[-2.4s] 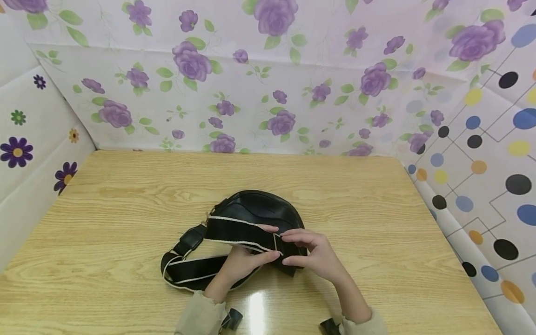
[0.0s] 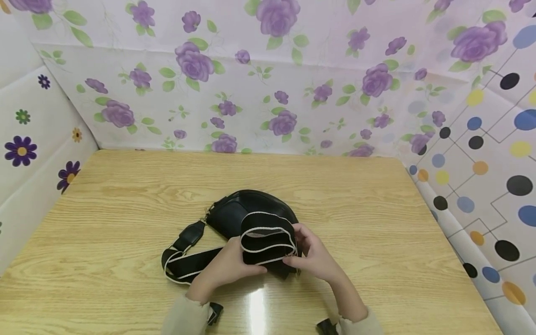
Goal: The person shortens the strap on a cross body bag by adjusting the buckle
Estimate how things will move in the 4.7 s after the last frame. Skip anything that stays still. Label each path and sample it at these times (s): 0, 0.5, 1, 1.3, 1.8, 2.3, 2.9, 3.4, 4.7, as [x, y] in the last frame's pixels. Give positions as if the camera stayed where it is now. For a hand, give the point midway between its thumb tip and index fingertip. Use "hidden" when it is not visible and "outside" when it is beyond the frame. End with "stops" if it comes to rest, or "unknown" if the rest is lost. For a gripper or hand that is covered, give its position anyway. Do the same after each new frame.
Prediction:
left hand: [266, 251] [259, 251] [262, 253] [258, 262] [256, 255] [254, 249] [251, 248] [239, 254] [233, 256]
right hand: [280, 243] [282, 243] [282, 244] [282, 245] [284, 247] [281, 250] [283, 250] [283, 251] [285, 254]

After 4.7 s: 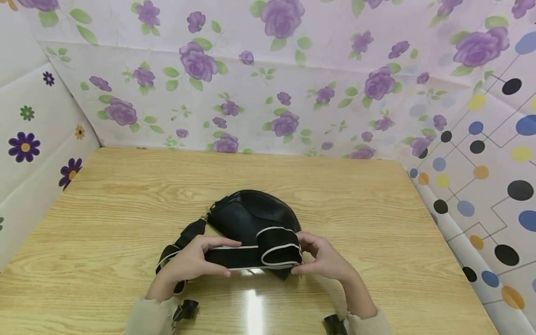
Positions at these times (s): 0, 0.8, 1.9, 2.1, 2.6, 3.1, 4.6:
left hand: [234, 256] [223, 255] [255, 254] [259, 250] [254, 253] [258, 257] [239, 256]

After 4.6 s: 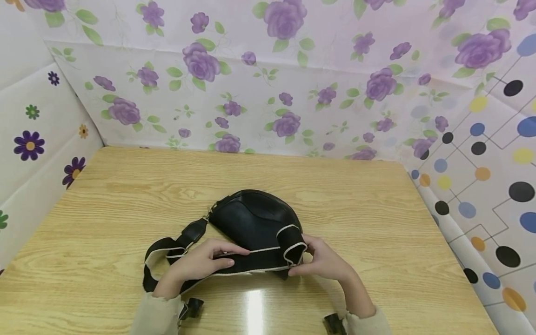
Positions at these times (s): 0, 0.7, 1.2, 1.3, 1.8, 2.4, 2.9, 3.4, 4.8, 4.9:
left hand: [240, 255] [234, 256] [229, 257] [227, 257] [223, 258] [217, 259] [213, 259] [205, 260] [209, 261] [213, 262]

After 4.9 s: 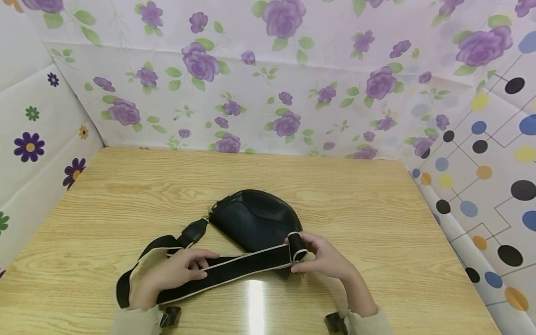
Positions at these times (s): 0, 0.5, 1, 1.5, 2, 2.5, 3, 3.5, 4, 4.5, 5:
left hand: [213, 262] [240, 258] [256, 254] [266, 253] [269, 250] [268, 251] [263, 254] [259, 255] [257, 257] [253, 257] [248, 258]

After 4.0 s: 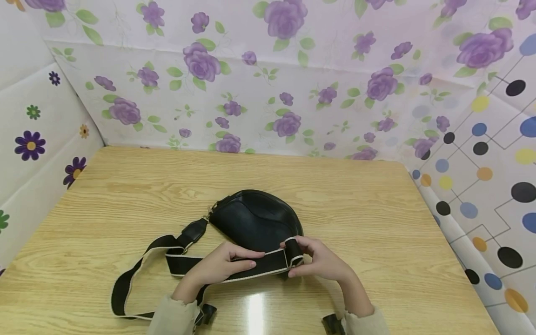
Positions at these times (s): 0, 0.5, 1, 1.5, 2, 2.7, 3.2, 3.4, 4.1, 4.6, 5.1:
left hand: [257, 257] [253, 257] [248, 258] [240, 257] [235, 258] [229, 258] [223, 259] [222, 259] [218, 261] [212, 264] [206, 266]

